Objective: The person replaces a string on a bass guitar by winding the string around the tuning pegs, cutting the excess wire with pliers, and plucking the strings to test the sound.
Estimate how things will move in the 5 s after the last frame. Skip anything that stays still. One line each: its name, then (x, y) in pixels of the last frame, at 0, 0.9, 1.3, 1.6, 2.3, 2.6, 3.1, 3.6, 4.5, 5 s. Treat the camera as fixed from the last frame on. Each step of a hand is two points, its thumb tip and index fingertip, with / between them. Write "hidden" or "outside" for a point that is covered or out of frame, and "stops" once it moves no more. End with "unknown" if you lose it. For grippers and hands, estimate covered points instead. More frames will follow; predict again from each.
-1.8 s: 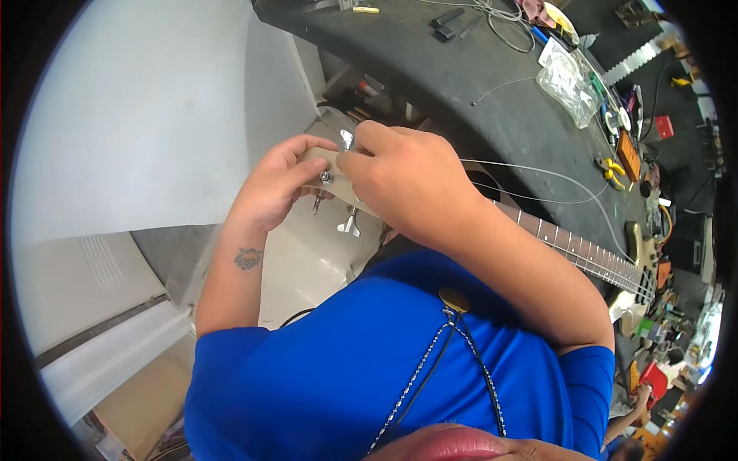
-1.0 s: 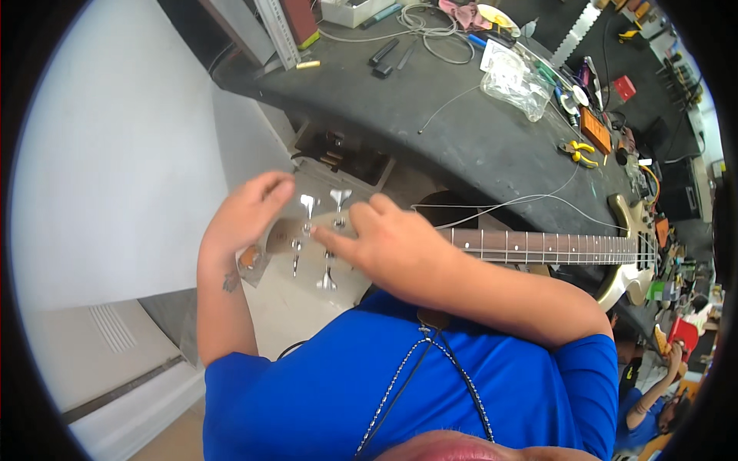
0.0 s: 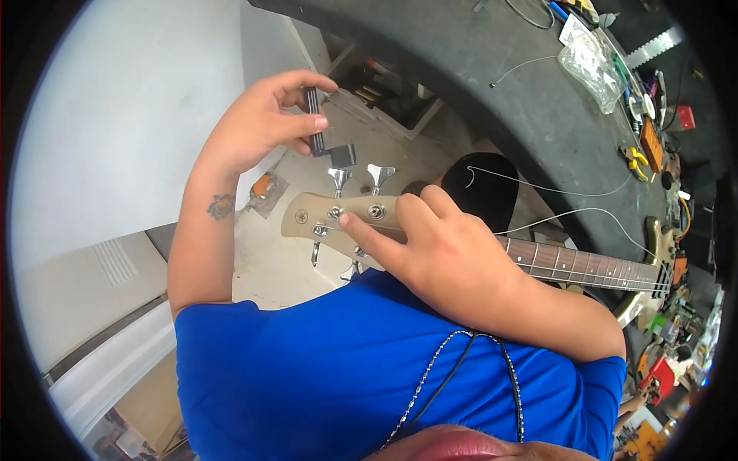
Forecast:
black string winder: (321, 136) (314, 129) (358, 148) (327, 159) (339, 156) (318, 161) (342, 165) (334, 167) (330, 170) (317, 167)
metal bass string: (553, 217) (555, 216) (554, 219) (556, 219) (544, 231) (547, 236) (549, 252) (544, 251) stops
left hand: (326, 120)/(335, 89) (324, 103)/(342, 76) (376, 131)/(367, 109) (331, 156)/(323, 143) (338, 134)/(338, 129) (319, 146)/(321, 141) (352, 167)/(347, 160) (345, 158)/(339, 154) (333, 163)/(329, 157) (312, 153)/(313, 148)
right hand: (405, 252)/(364, 221) (400, 256)/(360, 223) (403, 262)/(362, 230) (403, 264)/(362, 230) (404, 265)/(360, 237) (404, 265)/(361, 238) (405, 268)/(363, 236) (403, 271)/(365, 238) stops

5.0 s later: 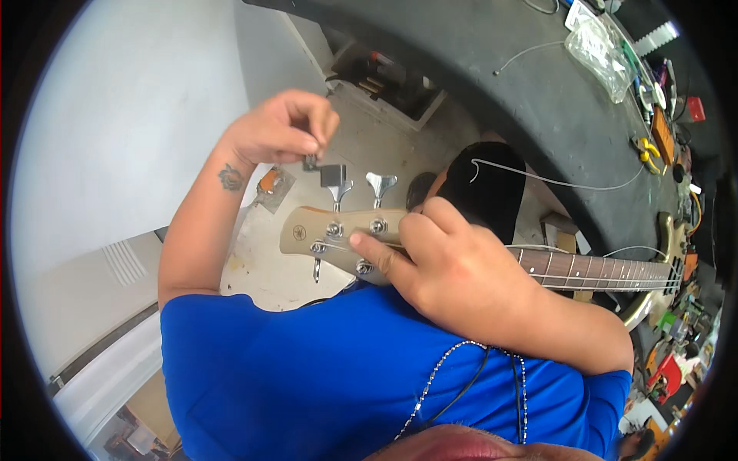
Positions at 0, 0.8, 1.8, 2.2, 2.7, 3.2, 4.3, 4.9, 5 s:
black string winder: (316, 161) (336, 166) (341, 152) (352, 157) (339, 166) (341, 163) (369, 169) (318, 164) (340, 160)
left hand: (312, 147)/(314, 141) (343, 152)/(340, 148) (339, 127)/(343, 121) (369, 147)/(365, 140) (342, 163)/(340, 157) (341, 161)/(336, 155) (380, 166)/(383, 157) (307, 163)/(305, 155) (334, 161)/(331, 153)
right hand: (408, 272)/(372, 236) (418, 268)/(381, 233) (418, 267)/(384, 233) (416, 269)/(384, 233) (413, 264)/(382, 230) (417, 269)/(385, 234) (419, 263)/(389, 232) (419, 270)/(392, 237) (422, 270)/(396, 237)

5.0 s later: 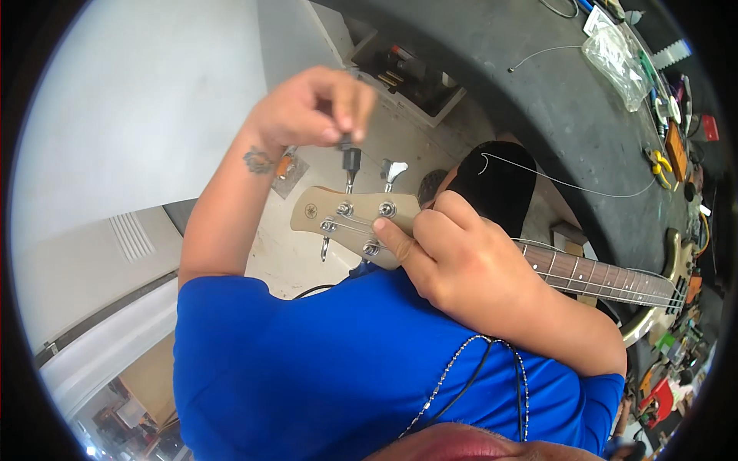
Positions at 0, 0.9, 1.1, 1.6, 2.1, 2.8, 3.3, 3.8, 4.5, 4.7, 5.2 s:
gold bass guitar: (549, 264) (550, 266) (548, 264) (550, 267) (551, 267) (551, 268) (554, 267) (571, 266) stops
black string winder: (348, 144) (376, 147) (329, 148) (360, 143) (378, 147) (350, 143) (381, 142) (345, 133) (384, 129) (385, 133) (357, 127)
metal bass string: (553, 249) (557, 251) (554, 248) (554, 252) (557, 254) (557, 260) (559, 261) (570, 267) stops
left hand: (342, 145)/(340, 137) (364, 140)/(372, 130) (314, 146)/(315, 137) (357, 143)/(351, 135) (386, 136)/(376, 130) (343, 139)/(343, 133) (373, 134)/(380, 124) (354, 133)/(348, 127) (378, 135)/(377, 126) (377, 138)/(375, 130) (346, 137)/(347, 122)
right hand: (422, 258)/(398, 223) (421, 256)/(403, 224) (416, 257)/(396, 224) (418, 258)/(398, 225) (422, 251)/(402, 218) (420, 255)/(399, 223) (423, 253)/(403, 220) (459, 259)/(445, 235) (480, 260)/(457, 232) (479, 260)/(457, 233) (470, 252)/(459, 230)

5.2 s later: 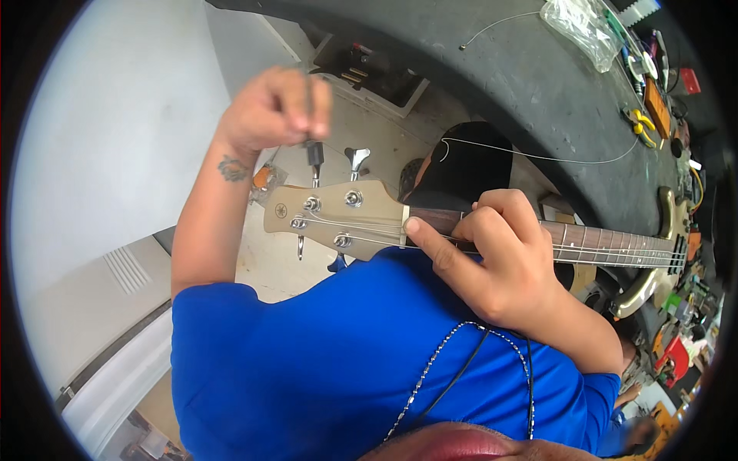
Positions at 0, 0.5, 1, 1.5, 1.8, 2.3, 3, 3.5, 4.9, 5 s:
gold bass guitar: (553, 241) (553, 238) (557, 240) (559, 241) (557, 243) (554, 243) (550, 246) (557, 243) (582, 235) (582, 234)
black string winder: (311, 133) (293, 141) (300, 142) (331, 136) (300, 143) (318, 142) (296, 155) (332, 157) (259, 140) (247, 130)
metal bass string: (555, 245) (555, 244) (556, 246) (559, 246) (556, 246) (554, 244) (553, 245) (557, 243) (621, 248) (622, 248)
left hand: (301, 144)/(300, 129) (291, 145)/(289, 137) (296, 142)/(298, 134) (324, 142)/(330, 133) (294, 147)/(295, 142) (309, 139)/(315, 132) (299, 150)/(303, 144) (315, 158)/(318, 146) (294, 145)/(281, 136) (277, 138)/(266, 130)
right hand: (443, 242)/(425, 221) (444, 238)/(424, 215) (451, 247)/(422, 214) (449, 251)/(420, 219) (447, 253)/(418, 222) (446, 254)/(419, 223) (446, 255)/(424, 223) (453, 254)/(424, 221) (424, 250)/(444, 238) (422, 248)/(445, 238)

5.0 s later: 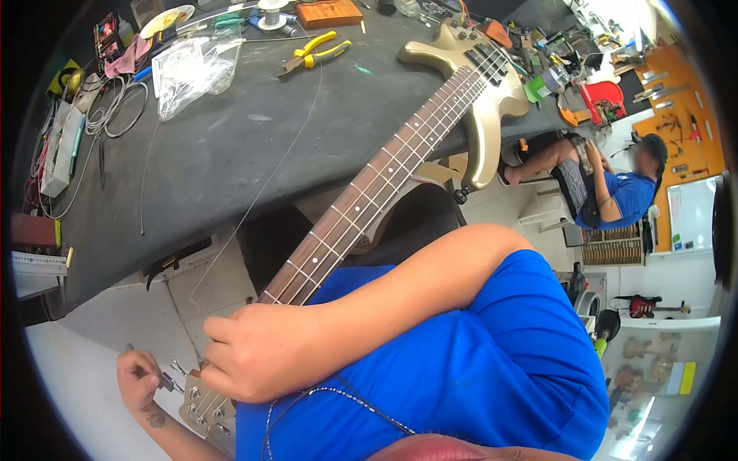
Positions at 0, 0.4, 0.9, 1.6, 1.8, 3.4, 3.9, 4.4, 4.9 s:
gold bass guitar: (371, 190) (371, 189) (369, 190) (357, 201) (353, 205) (290, 141) stops
black string winder: (155, 373) (158, 363) (165, 363) (155, 365) (165, 379) hidden (108, 165) stops
metal bass string: (369, 188) (369, 188) (367, 188) (345, 208) (338, 213) (288, 139) stops
thin metal bass string: (301, 129) (301, 129) (301, 129) (301, 129) (301, 129) hidden hidden outside (290, 78)
left hand: (159, 376)/(154, 374) (153, 367)/(148, 357) (175, 363)/(171, 357) (153, 353)/(151, 354) (170, 382)/(172, 357) (139, 140)/(143, 109) unknown
right hand: (245, 376)/(243, 361) (245, 379)/(242, 363) (248, 375)/(245, 360) (248, 342)/(237, 334) (246, 335)/(236, 326) unknown

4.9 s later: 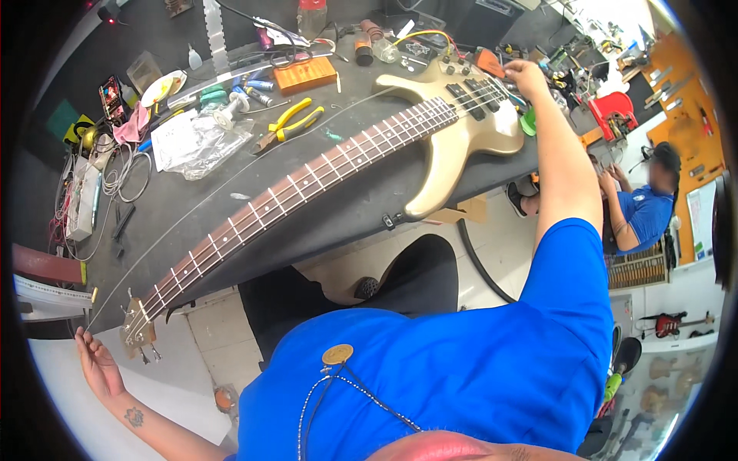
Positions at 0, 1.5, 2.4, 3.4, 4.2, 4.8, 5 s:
thin metal bass string: (259, 156) (251, 180) (269, 187) (269, 191) (347, 151) (329, 168) (309, 180)
left hand: (77, 338)/(80, 325) (93, 324)/(91, 313) (133, 263)/(130, 264) (121, 328)/(125, 331) (113, 338)/(116, 343) (117, 339)/(120, 345) (117, 342)/(121, 346)

